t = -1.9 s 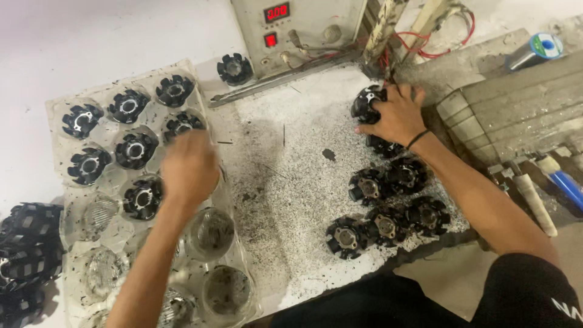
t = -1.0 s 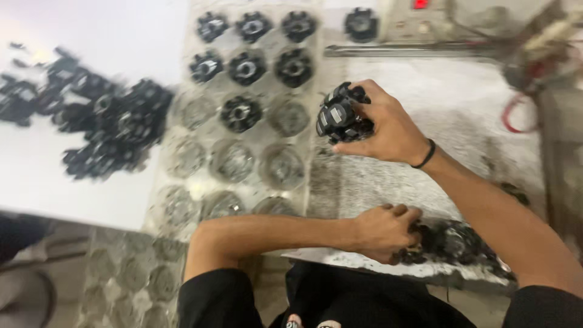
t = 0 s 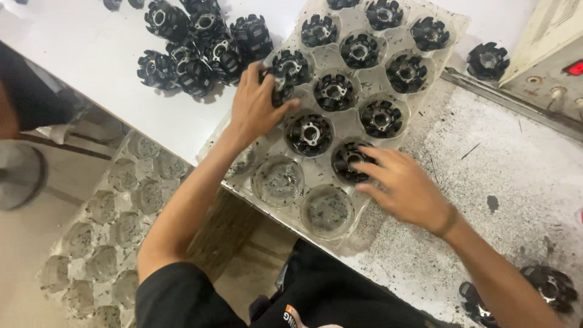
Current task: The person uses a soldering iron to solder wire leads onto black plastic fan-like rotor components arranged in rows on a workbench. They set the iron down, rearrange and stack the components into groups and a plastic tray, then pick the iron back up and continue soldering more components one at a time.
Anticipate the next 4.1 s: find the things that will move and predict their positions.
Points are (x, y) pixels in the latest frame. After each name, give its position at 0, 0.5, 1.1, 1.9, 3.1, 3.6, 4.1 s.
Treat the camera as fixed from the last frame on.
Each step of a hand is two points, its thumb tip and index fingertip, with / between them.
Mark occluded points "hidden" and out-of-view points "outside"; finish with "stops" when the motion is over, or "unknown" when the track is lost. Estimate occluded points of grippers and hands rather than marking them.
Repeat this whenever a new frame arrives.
clear plastic tray: (332, 114) (332, 114) (332, 114) (332, 114) (383, 37) outside outside
black rotor: (271, 88) (265, 109) (265, 109) (265, 109) hidden hidden hidden
black rotor: hidden (544, 278) (364, 159) (233, 157) (304, 48) outside outside
black rotor: (548, 288) (548, 288) (543, 326) hidden hidden hidden hidden
left hand: (299, 103)/(270, 88) (455, 271)/(487, 240) (367, 182)/(359, 158) (253, 183)/(213, 171) (362, 78)/(312, 75) outside (219, 2)/outside
right hand: (361, 191)/(358, 168) (520, 286)/(547, 257) (490, 309)/(532, 290) (292, 215)/(271, 170) (408, 172)/(419, 150) (409, 168)/(421, 144) (412, 166)/(424, 144)

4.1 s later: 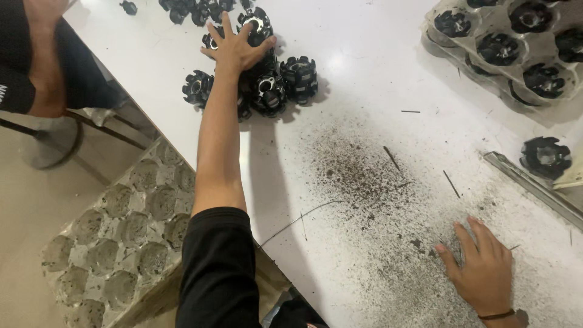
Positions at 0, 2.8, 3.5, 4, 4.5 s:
black rotor: hidden (334, 171) (334, 184) (390, 269) (398, 275)
cluster of stacked black rotors: (251, 73) (335, 123) stops
left hand: (278, 39)/(251, 21) (356, 196)/(345, 171) (350, 207)/(338, 189) (365, 284)/(380, 273) (396, 302)/(394, 277)

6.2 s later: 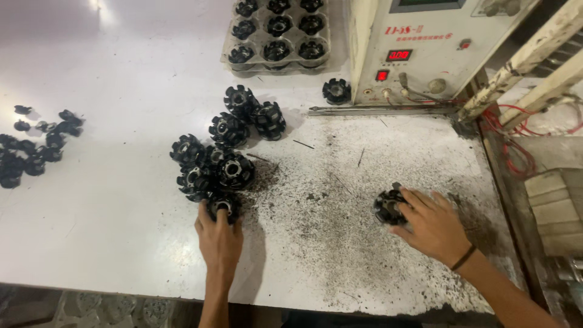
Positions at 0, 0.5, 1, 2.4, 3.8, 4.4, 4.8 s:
black rotor: (392, 207) (408, 168) (441, 140) (444, 126) stops
black rotor: (223, 208) (410, 230) (433, 183) (443, 147) (450, 166) (449, 157) (449, 157)
black rotor: (268, 118) (268, 118) (268, 118) (284, 123) (455, 202) (450, 193) (449, 189)
black rotor: hidden hidden hidden hidden (279, 134) (293, 128) (401, 201)
left hand: (241, 218)/(225, 214) (406, 248)/(404, 226) (437, 161)/(438, 146) (294, 132)/(283, 127) (444, 186)/(449, 167) (303, 136)/(292, 125) (395, 214)/(398, 207)
right hand: (394, 227)/(400, 204) (413, 202)/(415, 185) (425, 204)/(436, 190) (425, 144)/(436, 120) (437, 214)/(454, 212) (443, 212)/(456, 204) (444, 209)/(453, 199)

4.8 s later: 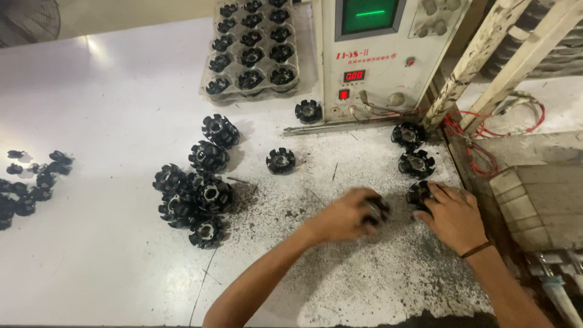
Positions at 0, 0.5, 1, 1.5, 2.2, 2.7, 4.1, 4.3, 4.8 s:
black rotor: (373, 211) (434, 256) (430, 239) (429, 237) (441, 239) (445, 239) (431, 233) stops
black rotor: (281, 161) (281, 161) (281, 161) (334, 212) (455, 298) (457, 292) (451, 283) stops
black rotor: (213, 194) (213, 194) (213, 194) (213, 194) (213, 194) (213, 194) (318, 219) (328, 189) (341, 171)
black rotor: hidden hidden hidden hidden hidden hidden (223, 197) (235, 193) (372, 209)
left hand: (370, 224)/(373, 217) (418, 221)/(422, 201) (369, 190)/(365, 161) (341, 231)/(337, 214) (427, 265)/(433, 244) (437, 264)/(438, 245) (256, 204)/(238, 193) (262, 203)/(248, 194) (344, 193)/(345, 175)
right hand: (420, 215)/(429, 205) (423, 278)/(435, 266) (432, 270)/(434, 242) (405, 249)/(409, 204) (432, 311)/(450, 297) (441, 304)/(456, 295) (330, 238)/(332, 219) (339, 207)/(342, 192) (377, 234)/(374, 212)

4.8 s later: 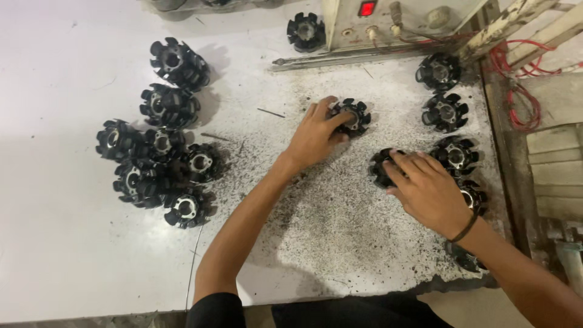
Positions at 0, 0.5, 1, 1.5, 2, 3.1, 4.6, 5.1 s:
black rotor: (351, 117) (394, 77) stops
black rotor: (390, 169) (398, 115) stops
black rotor: (174, 61) (174, 61) (178, 62) (264, 98) (377, 175) (400, 154) stops
black rotor: hidden hidden hidden hidden (276, 103) (278, 103) (408, 199) (415, 204)
black rotor: hidden hidden hidden hidden hidden hidden (289, 117) (421, 258)
left hand: (348, 141)/(351, 118) (392, 100)/(390, 81) (205, 45)/(162, 20) (265, 128)/(263, 97) (361, 187)/(369, 174) (300, 112)/(280, 99) (304, 137)/(292, 122) (412, 233)/(410, 210)
right hand: (387, 191)/(385, 166) (381, 137)/(399, 125) (394, 154)/(408, 120) (386, 133)/(398, 119) (391, 135)/(396, 116) (400, 179)/(407, 153) (401, 220)/(411, 201) (411, 274)/(420, 251)

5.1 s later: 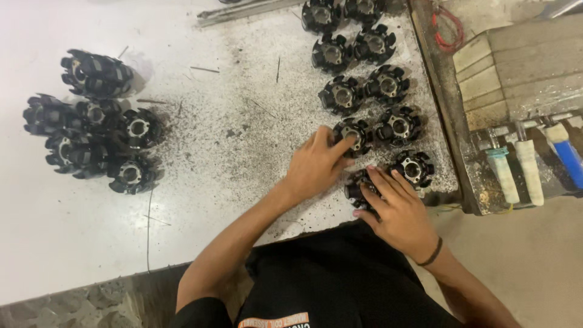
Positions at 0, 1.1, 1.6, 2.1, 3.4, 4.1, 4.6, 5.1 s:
black rotor: (139, 128) (188, 102) (259, 55) (264, 47) (276, 22) stops
black rotor: (130, 173) (121, 173) (135, 161) (292, 90) (290, 63) stops
black rotor: (93, 74) (93, 74) (93, 74) (93, 74) (155, 80) (300, 115) (303, 102) (303, 102)
black rotor: hidden hidden hidden hidden hidden (168, 89) (292, 157) (313, 146)
black rotor: hidden hidden hidden hidden hidden hidden (169, 90) (259, 163)
left hand: (356, 167)/(353, 146) (176, 152)/(157, 138) (169, 163)/(148, 161) (278, 81)/(274, 72) (162, 78)/(138, 75) (202, 93)/(167, 84) (286, 173)/(281, 132) (265, 180)/(263, 161)
right hand: (359, 206)/(365, 183) (216, 129)/(196, 104) (263, 82)/(270, 61) (296, 108)/(298, 87) (294, 91)/(302, 71) (305, 141)/(310, 117) (303, 140)/(305, 119) (319, 170)/(317, 148)

